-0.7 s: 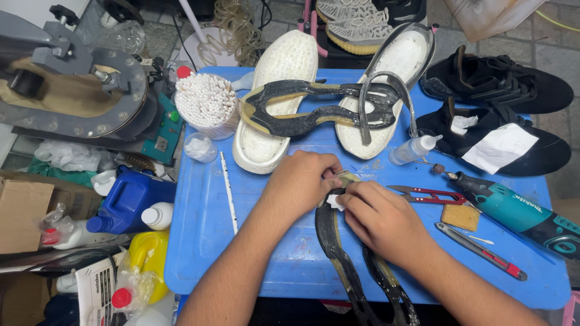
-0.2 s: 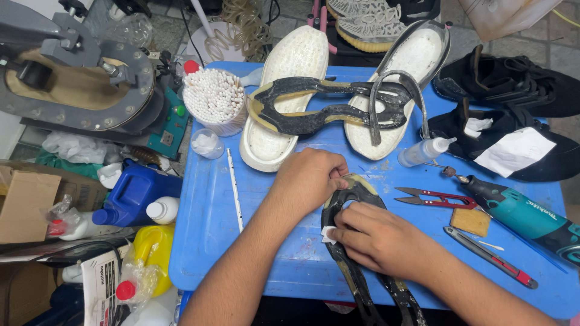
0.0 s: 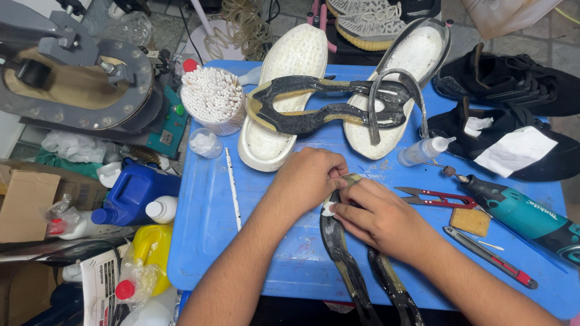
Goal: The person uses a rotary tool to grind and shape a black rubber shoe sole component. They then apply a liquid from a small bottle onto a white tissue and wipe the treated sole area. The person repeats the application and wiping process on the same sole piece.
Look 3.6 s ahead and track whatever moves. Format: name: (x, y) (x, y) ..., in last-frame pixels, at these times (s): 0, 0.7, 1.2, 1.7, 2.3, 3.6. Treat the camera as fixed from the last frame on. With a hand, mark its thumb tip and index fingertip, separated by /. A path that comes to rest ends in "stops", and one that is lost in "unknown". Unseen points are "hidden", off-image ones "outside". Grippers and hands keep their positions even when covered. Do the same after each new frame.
small white tissue wad: (328, 208) (323, 219) (325, 234) (328, 214) (335, 220) (325, 251)
black and tan rubber outsole: (343, 254) (341, 253) (341, 255) (340, 255) (340, 256) (346, 271)
right hand: (338, 225)/(331, 213) (334, 234)/(324, 223) (339, 241)/(324, 231) (341, 231)/(334, 221) (342, 227)/(337, 217) (331, 254)/(333, 247)

